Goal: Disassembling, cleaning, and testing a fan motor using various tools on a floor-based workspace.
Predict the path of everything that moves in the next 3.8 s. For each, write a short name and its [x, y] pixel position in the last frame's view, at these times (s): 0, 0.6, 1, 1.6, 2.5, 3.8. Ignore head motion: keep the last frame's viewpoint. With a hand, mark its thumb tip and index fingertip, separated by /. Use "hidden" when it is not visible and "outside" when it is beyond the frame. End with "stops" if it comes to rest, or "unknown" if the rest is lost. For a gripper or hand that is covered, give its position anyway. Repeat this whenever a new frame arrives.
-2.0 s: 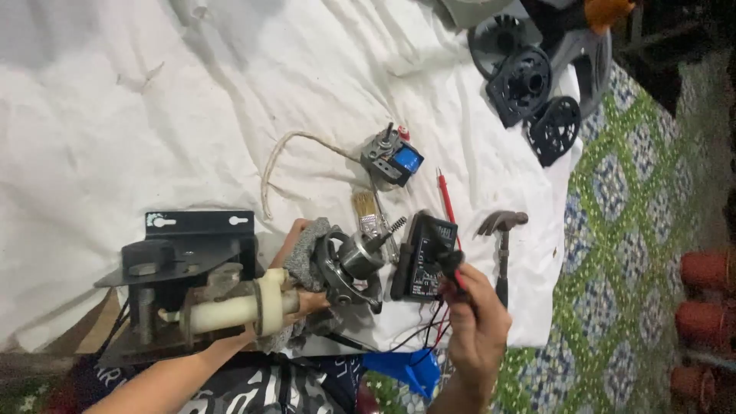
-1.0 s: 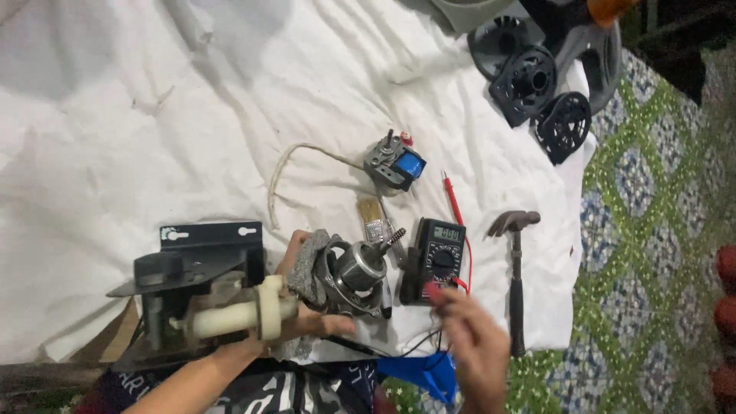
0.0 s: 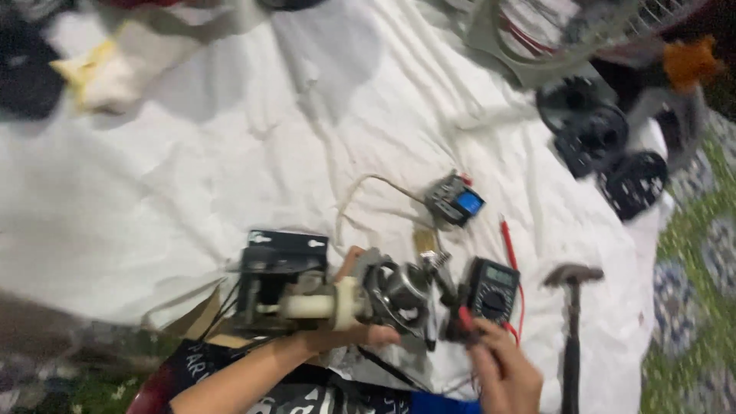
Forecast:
metal fan motor housing with rotor and shaft: [401, 292] [400, 290] [360, 285] [372, 300] [414, 326] [439, 286]
grey cleaning rag: [365, 276] [356, 279] [317, 328] [324, 333] [380, 311] [378, 326]
red and black pliers: [459, 313] [500, 365] [512, 337] [521, 281] [496, 256] [496, 256]
left hand: [392, 338]/[382, 268] [383, 337]/[383, 264] [316, 309]/[315, 306] [323, 309]/[346, 299] [396, 372]/[414, 287] [413, 323]/[419, 276]
right hand: [475, 357]/[473, 338] [466, 389]/[472, 381] [505, 366]/[508, 343] [508, 312]/[516, 314] [408, 359]/[452, 321] [407, 320]/[463, 262]

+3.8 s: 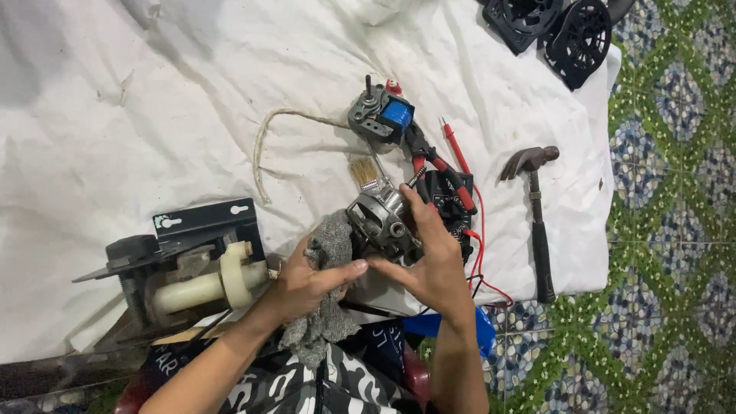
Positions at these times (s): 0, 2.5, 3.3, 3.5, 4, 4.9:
metal fan motor housing with rotor and shaft: [383, 221] [326, 212] [346, 236] [351, 242] [357, 251] [337, 224]
grey cleaning rag: [325, 282] [303, 297] [300, 312] [305, 311] [309, 312] [308, 297]
left hand: [361, 269]/[360, 216] [305, 270]/[312, 241] [337, 279]/[322, 224] [332, 284]/[325, 227] [349, 280]/[346, 251] [332, 263]/[321, 230]
right hand: [360, 265]/[403, 187] [420, 286]/[437, 225] [380, 298]/[398, 222] [393, 284]/[396, 214] [367, 271]/[387, 229] [455, 234]/[485, 210]

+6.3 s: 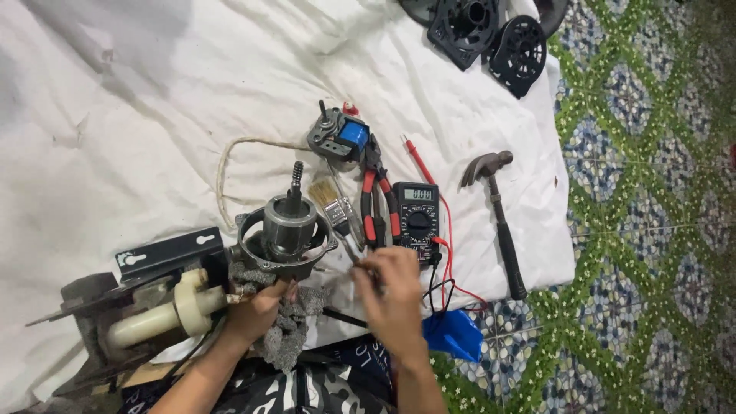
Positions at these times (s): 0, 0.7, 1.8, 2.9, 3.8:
metal fan motor housing with rotor and shaft: [286, 230] [342, 275] outside outside outside
grey cleaning rag: [289, 319] [295, 319] outside outside outside
black multimeter probe: [343, 317] [343, 317] [332, 350] [431, 239] [431, 239]
left hand: [286, 292]/[297, 288] [322, 312]/[325, 270] outside outside outside
right hand: [355, 268]/[361, 260] [343, 300]/[351, 220] [343, 360]/[347, 346] outside [325, 413]/[329, 355]

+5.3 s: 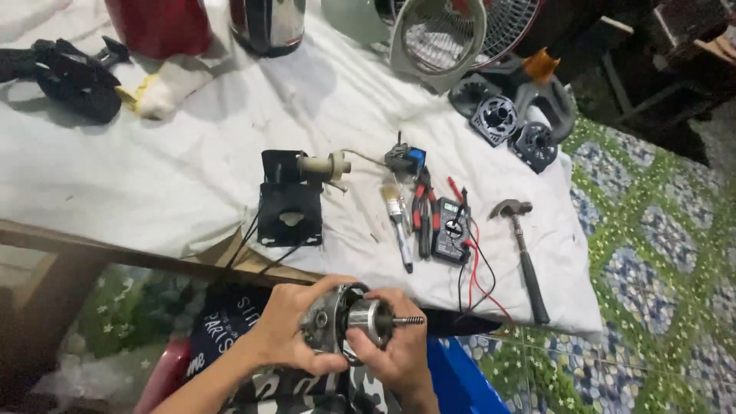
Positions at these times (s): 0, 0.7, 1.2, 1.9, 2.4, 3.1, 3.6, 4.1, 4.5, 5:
metal fan motor housing with rotor and shaft: [351, 322] [352, 306] [345, 304] [341, 292] [343, 279] [293, 253] [322, 237] [352, 236] [352, 234] [361, 248]
grey cleaning rag: hidden hidden hidden hidden hidden [252, 264] [285, 248] [298, 263] [308, 274] [320, 288]
black metal bracket with cream plastic cylinder: [292, 195] [292, 195] [292, 195] [292, 195] [292, 195] [281, 179] [282, 186] stops
left hand: [343, 364]/[353, 282] [347, 351]/[351, 273] [342, 347]/[352, 270] [345, 328]/[345, 257] [345, 317]/[348, 244] [275, 281]/[298, 224] [314, 263]/[322, 225] [358, 262]/[339, 216] [353, 252]/[349, 225] [349, 252]/[362, 245]
right hand: [356, 334]/[366, 298] [353, 313]/[363, 284] [354, 322]/[363, 283] [354, 310]/[367, 269] [365, 299]/[382, 251] [309, 222]/[316, 185] [371, 236]/[373, 199] [369, 245]/[373, 225] [367, 243]/[376, 217] [365, 261]/[373, 228]

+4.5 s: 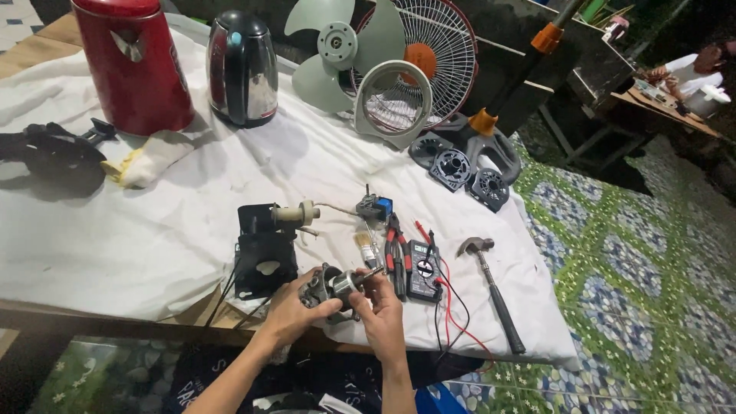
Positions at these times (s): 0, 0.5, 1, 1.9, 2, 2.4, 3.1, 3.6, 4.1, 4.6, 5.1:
metal fan motor housing with rotor and shaft: [335, 290] [343, 301] [342, 286] [332, 300] [332, 303] [319, 294] [328, 302] [335, 318] [340, 328] [333, 330] [336, 316]
grey cleaning rag: [295, 331] [307, 344] [307, 341] [314, 343] [319, 350] [311, 361] [304, 353] [249, 331] [286, 378] [290, 380] [294, 382]
left hand: [336, 306]/[332, 282] [333, 305]/[345, 300] [338, 285]/[346, 278] [317, 311]/[336, 287] [309, 309]/[334, 295] [268, 298]/[322, 297] [305, 303]/[333, 290] [347, 369]/[334, 276] [325, 370]/[346, 300] [337, 374]/[347, 308] [335, 340]/[346, 300]
right hand: [349, 297]/[356, 272] [348, 312]/[353, 281] [347, 304]/[365, 269] [347, 305]/[356, 269] [356, 305]/[363, 263] [309, 340]/[345, 274] [349, 318]/[361, 273] [363, 316]/[362, 302] [369, 317]/[365, 312] [362, 319]/[359, 314] [350, 323]/[359, 285]

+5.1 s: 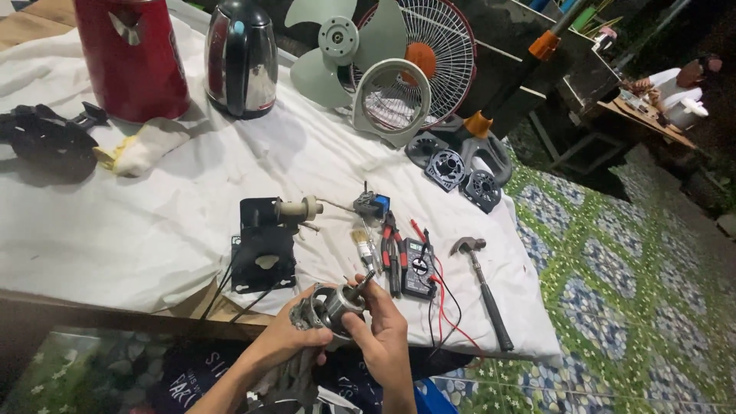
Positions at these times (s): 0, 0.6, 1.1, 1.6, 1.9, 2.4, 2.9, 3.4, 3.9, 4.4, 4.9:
metal fan motor housing with rotor and shaft: [331, 310] [333, 312] [338, 317] [323, 304] [320, 308] [321, 330] [320, 329] [320, 324] [322, 320] [322, 322] [318, 330]
grey cleaning rag: [287, 377] [300, 323] [251, 332] [286, 317] [283, 321] [278, 339] [277, 336] [290, 380] [298, 385] [281, 352] [279, 344]
left hand: [331, 334]/[341, 295] [341, 355]/[336, 280] [342, 353]/[330, 276] [340, 348]/[321, 269] [333, 355]/[322, 277] [316, 378]/[325, 289] [314, 378]/[328, 293] [308, 363]/[324, 300] [306, 357]/[325, 311] [312, 364]/[329, 300] [331, 380]/[317, 289]
right hand: [347, 318]/[355, 279] [365, 317]/[373, 281] [349, 329]/[360, 294] [354, 321]/[370, 277] [326, 329]/[346, 272] [315, 348]/[339, 303] [321, 354]/[340, 303] [335, 343]/[348, 307] [340, 334]/[344, 303] [341, 341]/[360, 313] [335, 357]/[348, 334]

